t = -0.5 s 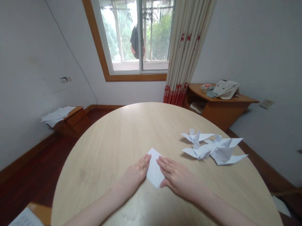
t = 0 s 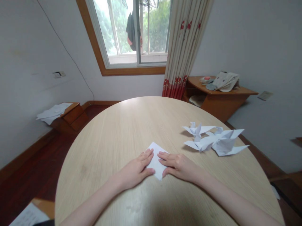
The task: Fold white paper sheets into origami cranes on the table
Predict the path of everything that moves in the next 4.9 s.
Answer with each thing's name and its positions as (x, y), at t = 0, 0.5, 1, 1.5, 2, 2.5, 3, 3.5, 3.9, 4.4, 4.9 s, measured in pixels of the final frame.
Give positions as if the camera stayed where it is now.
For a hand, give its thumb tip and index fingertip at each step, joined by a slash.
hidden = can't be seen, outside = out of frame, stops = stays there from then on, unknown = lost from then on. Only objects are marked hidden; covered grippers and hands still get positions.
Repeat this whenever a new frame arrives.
partly folded white paper sheet: (156, 161) (157, 160) (157, 164) (158, 164) (158, 168) (158, 169) (158, 168) (158, 167) (154, 170) (156, 164) (158, 162)
left hand: (154, 171)/(156, 154) (156, 175)/(155, 157) (151, 168)/(155, 160) (150, 166)/(155, 159) (151, 165)/(156, 161) (150, 156)/(153, 158) (150, 157)/(152, 153) (149, 158)/(152, 155) (150, 160)/(152, 156) (146, 160)/(151, 147) (150, 170)/(154, 172)
right hand: (161, 174)/(156, 162) (162, 170)/(157, 162) (163, 165)/(155, 161) (168, 163)/(155, 155) (167, 161)/(156, 158) (164, 157)/(157, 157) (162, 155)/(160, 156) (173, 157)/(164, 147) (165, 175)/(157, 173) (166, 170)/(157, 167) (165, 169)/(159, 166)

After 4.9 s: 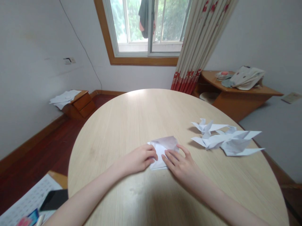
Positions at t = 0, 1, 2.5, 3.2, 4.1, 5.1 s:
left hand: (154, 160)/(158, 162) (161, 170)/(157, 166) (152, 168)/(152, 164) (151, 169)/(153, 164) (159, 162)/(152, 163) (158, 163)/(165, 159)
right hand: (168, 161)/(163, 157) (168, 156)/(166, 161) (168, 157)/(163, 158) (168, 157)/(163, 158) (167, 155)/(160, 145) (167, 148)/(172, 134)

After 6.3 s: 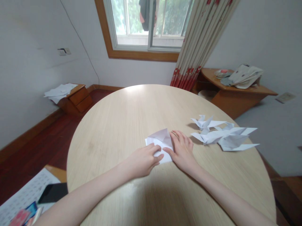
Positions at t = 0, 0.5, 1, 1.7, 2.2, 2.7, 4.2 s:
partly folded white paper sheet: (159, 146) (160, 147) (161, 170) (164, 174) (168, 176) (169, 168) (167, 163)
left hand: (159, 163)/(162, 158) (164, 164)/(162, 160) (163, 153)/(154, 137) (154, 138)/(154, 144) (159, 147)/(156, 149) (155, 139)/(156, 145) (160, 167)/(160, 170)
right hand: (165, 144)/(168, 133) (167, 143)/(167, 143) (163, 152)/(165, 158) (161, 155)/(164, 161) (161, 154)/(165, 162) (163, 151)/(168, 156) (166, 146)/(164, 146)

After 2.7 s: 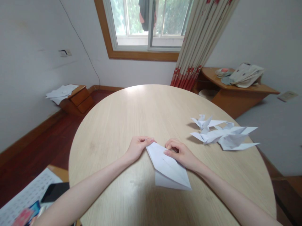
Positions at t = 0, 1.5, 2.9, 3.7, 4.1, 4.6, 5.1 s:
partly folded white paper sheet: (169, 168) (167, 163) (161, 152) (159, 152) (159, 152) (158, 151) (156, 153)
left hand: (155, 139)/(156, 144) (160, 167)/(160, 169) (160, 154)/(156, 153) (156, 152)/(154, 151) (156, 153)/(152, 148) (154, 151)/(151, 147) (149, 147)/(149, 149)
right hand: (163, 151)/(168, 155) (166, 145)/(164, 146) (164, 156)/(165, 160) (166, 161)/(169, 161) (168, 166)/(170, 164) (164, 167)/(169, 168) (158, 169)/(150, 160)

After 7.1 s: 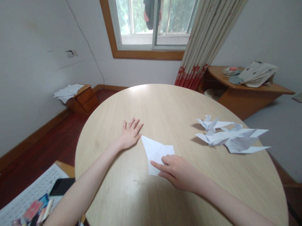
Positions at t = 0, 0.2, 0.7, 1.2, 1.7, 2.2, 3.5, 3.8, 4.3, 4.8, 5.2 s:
partly folded white paper sheet: (158, 156) (159, 156) (164, 147) (166, 146) (166, 149) (166, 149) (166, 150) (167, 150) (161, 149) stops
left hand: (140, 133)/(143, 124) (140, 133)/(147, 126) (147, 143)/(159, 144) (162, 154)/(158, 151) (164, 153)/(159, 154) (160, 150)/(156, 150) (155, 151)/(158, 150) (155, 150)/(165, 153) (152, 150)/(156, 148) (156, 149)/(161, 146) (158, 150)/(162, 148)
right hand: (160, 172)/(152, 163) (160, 171)/(154, 166) (170, 157)/(165, 161) (169, 154)/(164, 156) (167, 151)/(167, 155) (165, 149)/(167, 152) (175, 149)/(173, 148) (174, 150)/(163, 143) (170, 155)/(162, 149) (167, 162)/(159, 161) (169, 154)/(161, 154)

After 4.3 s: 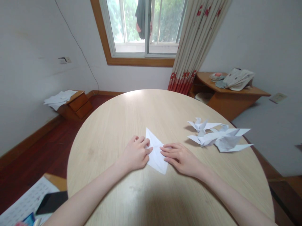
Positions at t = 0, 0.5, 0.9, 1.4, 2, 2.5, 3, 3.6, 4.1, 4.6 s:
left hand: (148, 154)/(151, 152) (151, 153)/(156, 149) (153, 154)/(158, 151) (155, 155)/(157, 155) (158, 155)/(155, 157) (157, 151)/(156, 154) (156, 152)/(157, 151) (155, 153)/(156, 150) (151, 155)/(155, 151) (149, 154)/(157, 151)
right hand: (165, 158)/(158, 153) (163, 165)/(155, 165) (165, 157)/(157, 158) (164, 156)/(158, 159) (163, 152)/(162, 156) (162, 150)/(162, 153) (162, 149)/(161, 152) (162, 150)/(161, 151) (167, 149)/(164, 151) (170, 150)/(167, 153)

